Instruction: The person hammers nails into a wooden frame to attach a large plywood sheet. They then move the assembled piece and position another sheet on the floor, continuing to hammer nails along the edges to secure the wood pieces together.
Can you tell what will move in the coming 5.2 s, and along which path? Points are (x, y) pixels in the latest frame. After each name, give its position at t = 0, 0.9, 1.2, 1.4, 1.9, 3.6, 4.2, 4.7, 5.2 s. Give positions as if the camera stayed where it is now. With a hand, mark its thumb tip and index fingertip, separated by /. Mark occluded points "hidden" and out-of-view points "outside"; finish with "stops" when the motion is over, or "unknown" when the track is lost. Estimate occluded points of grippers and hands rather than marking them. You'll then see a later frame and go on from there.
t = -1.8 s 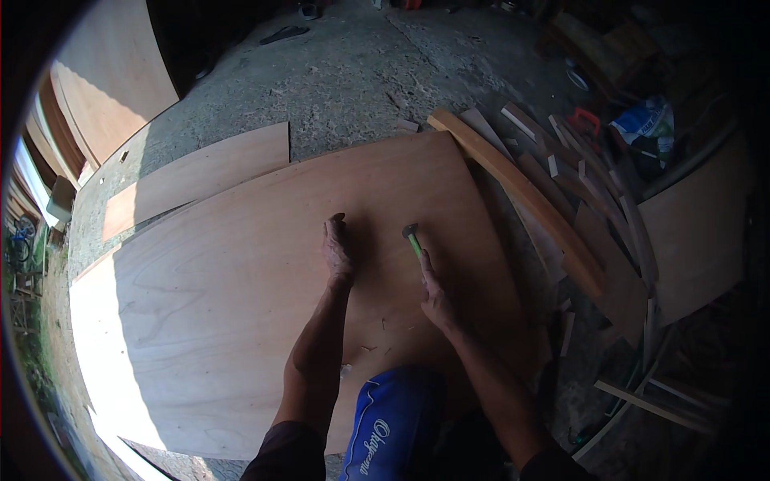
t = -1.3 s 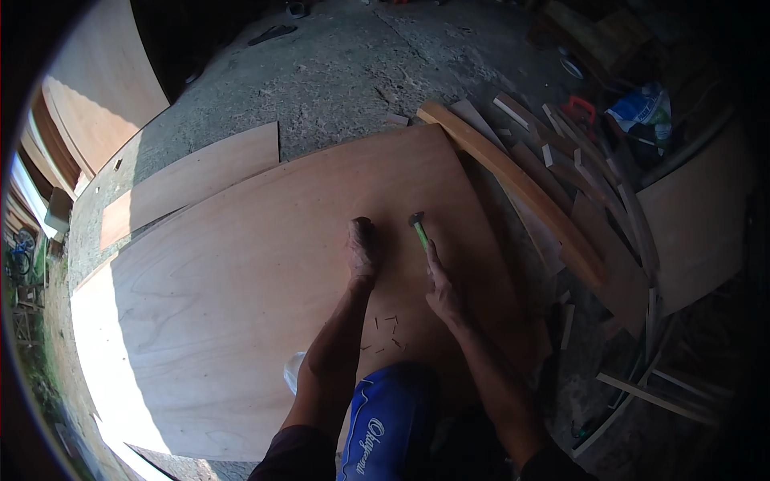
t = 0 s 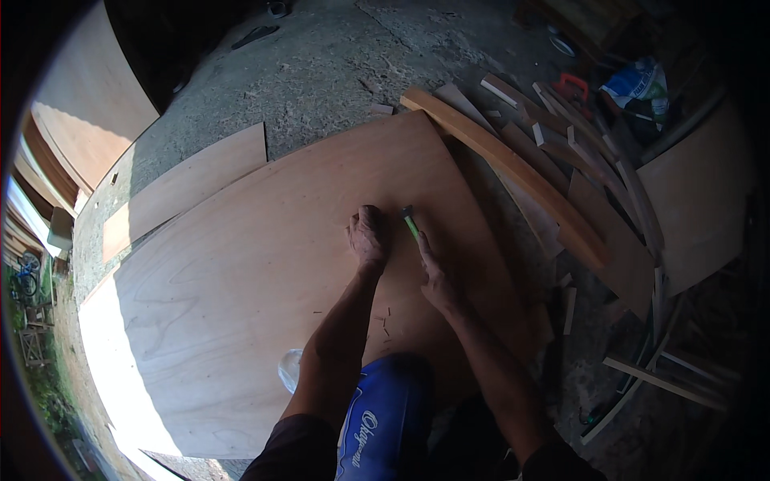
hammer with green handle: (413, 226) (417, 221) (416, 218) (417, 219) (412, 224) (444, 254) (446, 251) (462, 250) (335, 260)
left hand: (387, 218)/(378, 214) (400, 218)/(393, 214) (400, 219)/(393, 215) (400, 218)/(393, 213) (398, 215)/(388, 206) (372, 291)/(373, 290) (369, 298)/(371, 297) (318, 262)/(317, 255) (287, 258)/(288, 254)
right hand: (430, 279)/(424, 235) (427, 263)/(429, 229) (425, 260)/(430, 225) (429, 259)/(430, 226) (427, 263)/(426, 227) (436, 283)/(452, 257) (438, 281)/(452, 255) (453, 275)/(469, 253) (361, 295)/(356, 263)

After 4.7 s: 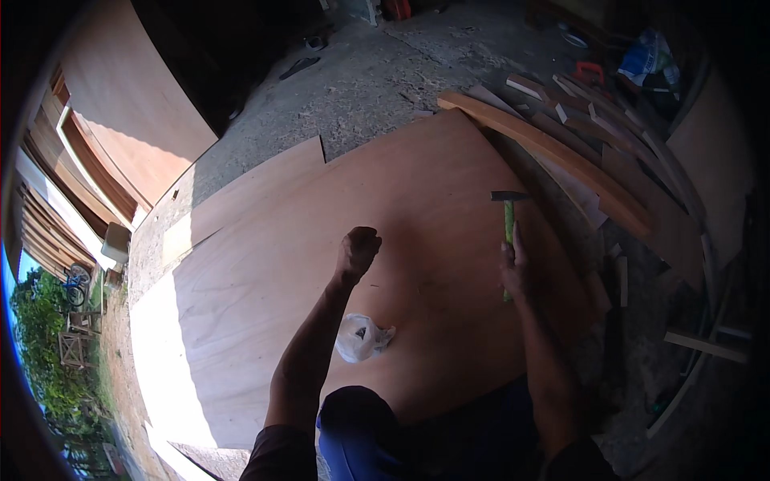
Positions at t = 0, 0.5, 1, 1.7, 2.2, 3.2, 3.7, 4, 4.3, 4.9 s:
hammer with green handle: (509, 221) (392, 235) (379, 235) (378, 232) (370, 232) (360, 215) (360, 223) (366, 226) (369, 235) (404, 246)
left hand: (376, 243)/(375, 237) (347, 243)/(348, 240) (354, 235)/(354, 231) (369, 233)/(358, 225) (368, 230)/(357, 222) (361, 233)/(344, 220) (361, 233)/(345, 221) (359, 233)/(346, 221) (355, 234)/(347, 222) (367, 284)/(364, 279)
right hand: (504, 246)/(517, 224) (418, 269)/(411, 236) (403, 271)/(393, 235) (398, 263)/(392, 235) (391, 263)/(384, 233) (380, 256)/(374, 225) (384, 261)/(377, 230) (387, 263)/(378, 230) (396, 266)/(383, 234) (422, 278)/(415, 247)

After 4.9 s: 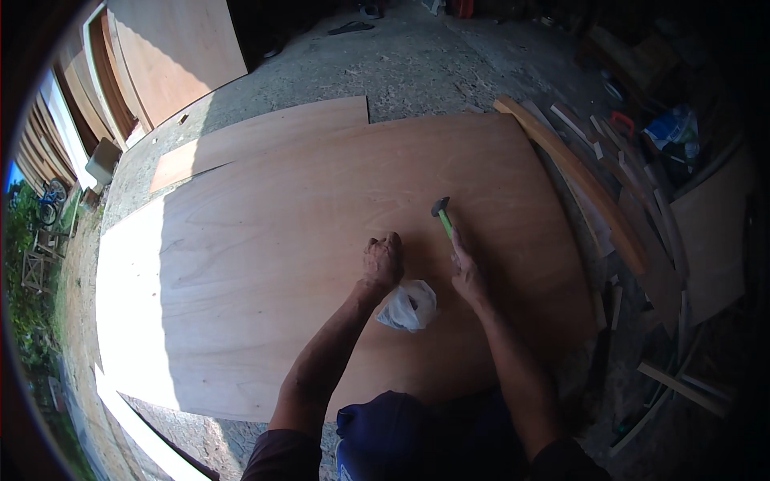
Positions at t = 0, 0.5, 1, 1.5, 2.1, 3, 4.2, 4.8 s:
hammer with green handle: (446, 224) (365, 221) (325, 218) (327, 212) (321, 215) (314, 214) (436, 278) (304, 283)
small white plastic bag of nails: (408, 307) (408, 307) (408, 307) (408, 307) (408, 307) (408, 307) (409, 305) (288, 328)
left hand: (397, 254)/(396, 248) (310, 234)/(312, 225) (311, 218)/(297, 207) (317, 218)/(306, 207) (319, 218)/(308, 208) (310, 217)/(293, 207) (201, 369)/(184, 361) (206, 372)/(190, 365)
right hand: (456, 260)/(457, 228) (387, 253)/(384, 221) (354, 251)/(341, 218) (350, 245)/(341, 213) (343, 242)/(336, 211) (344, 242)/(332, 212) (423, 292)/(425, 283) (299, 303)/(305, 299)

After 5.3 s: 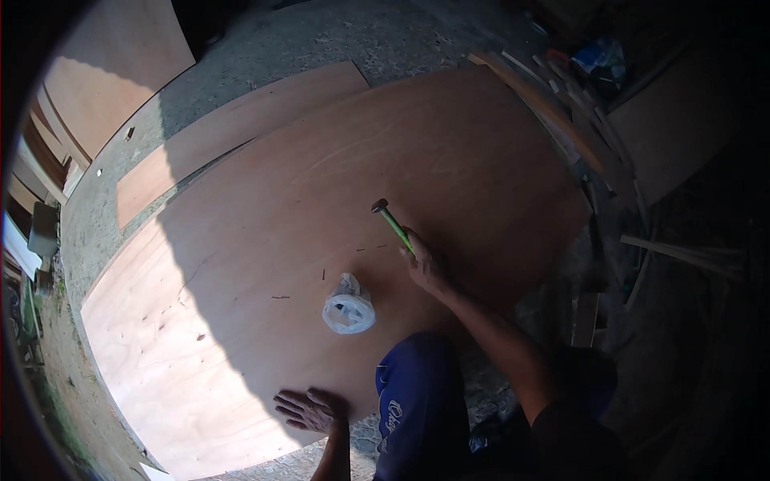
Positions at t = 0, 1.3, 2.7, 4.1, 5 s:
hammer with green handle: (397, 228) (360, 234) (528, 246) (311, 207) (307, 209)
small white plastic bag of nails: (348, 308) (366, 357) hidden (375, 362) (375, 362)
left hand: (309, 387)/(280, 394) (358, 367)/(375, 337) (437, 215)/(436, 211) (280, 212)/(279, 210) (295, 213)/(284, 208)
right hand: (404, 252)/(406, 234) (320, 265)/(325, 233) (520, 251)/(515, 251) (333, 240)/(321, 208) (326, 236)/(318, 205)

